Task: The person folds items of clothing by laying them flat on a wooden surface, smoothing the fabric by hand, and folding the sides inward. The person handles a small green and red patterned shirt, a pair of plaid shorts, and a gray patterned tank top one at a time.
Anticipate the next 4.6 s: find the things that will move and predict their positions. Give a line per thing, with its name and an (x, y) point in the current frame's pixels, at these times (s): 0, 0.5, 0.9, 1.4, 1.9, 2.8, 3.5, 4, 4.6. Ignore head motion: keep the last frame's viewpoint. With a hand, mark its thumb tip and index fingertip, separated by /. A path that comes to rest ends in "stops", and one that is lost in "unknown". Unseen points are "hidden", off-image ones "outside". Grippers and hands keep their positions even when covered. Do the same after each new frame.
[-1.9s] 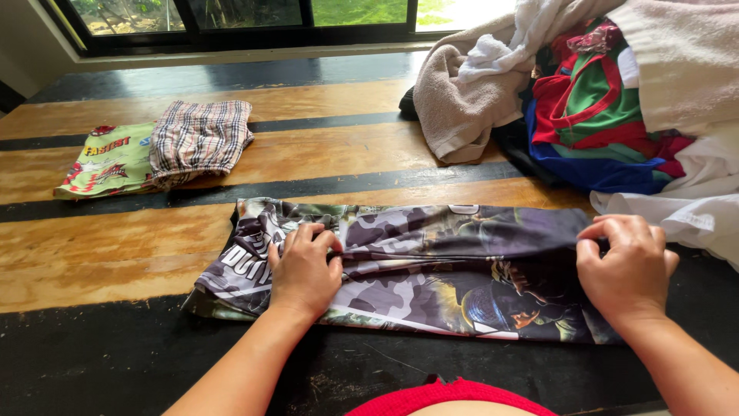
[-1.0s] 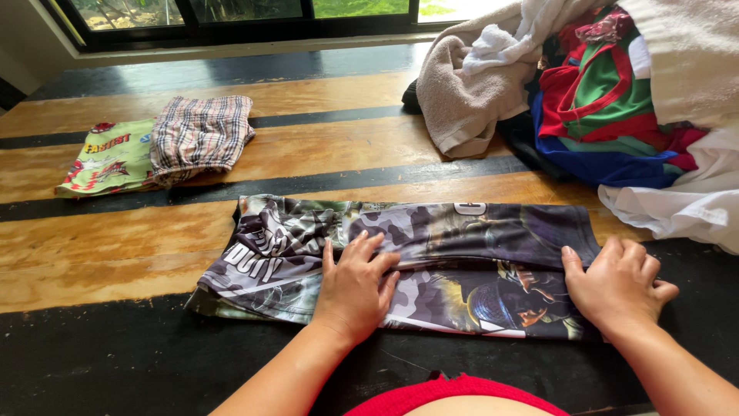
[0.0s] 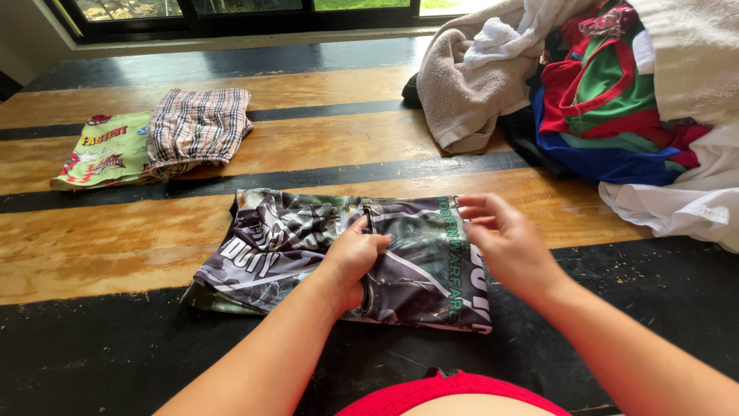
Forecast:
gray camouflage patterned tank top: (346, 259) (339, 257) (338, 258) (339, 257) (342, 256) (357, 252) (436, 230) (420, 227) (425, 244)
left hand: (388, 240)/(374, 218) (359, 237)/(349, 208) (414, 261)/(388, 222) (375, 234)/(343, 201) (392, 247)/(369, 211) (376, 208)/(355, 201) (348, 183)/(387, 213) (396, 214)/(408, 180) (396, 243)/(384, 235)
right hand: (461, 225)/(454, 200) (425, 275)/(430, 236) (408, 272)/(412, 227) (407, 272)/(415, 229) (408, 271)/(417, 228) (467, 239)/(475, 242) (440, 189)/(439, 184) (422, 280)/(441, 226) (463, 259)/(448, 226)

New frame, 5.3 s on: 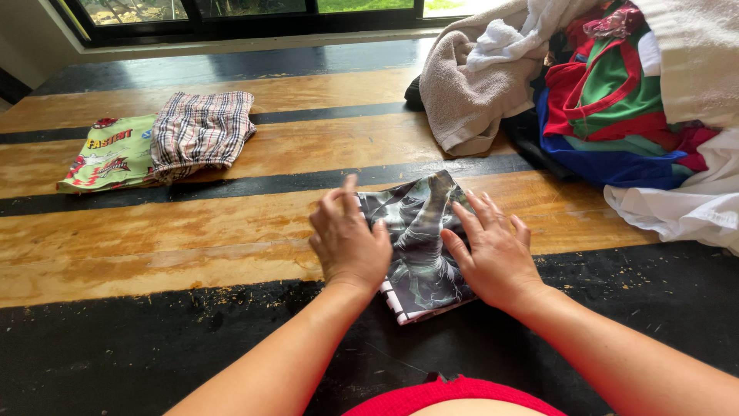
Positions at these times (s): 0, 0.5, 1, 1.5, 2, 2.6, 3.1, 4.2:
gray camouflage patterned tank top: (423, 245) (425, 245) (426, 241) (427, 241) (410, 212) (312, 234) (302, 181) (278, 124)
left hand: (376, 226)/(349, 182) (427, 258)/(411, 217) (421, 220)/(391, 182) (474, 313)/(426, 225) (396, 241)/(397, 195) (277, 239)/(308, 230) (291, 197)/(320, 185) (278, 149)/(290, 153)
right hand: (446, 238)/(457, 204) (455, 233)/(461, 198) (458, 233)/(464, 199) (464, 228)/(487, 216) (461, 166)/(451, 164) (438, 219)/(416, 224) (379, 196)/(369, 188) (374, 206)/(361, 204)

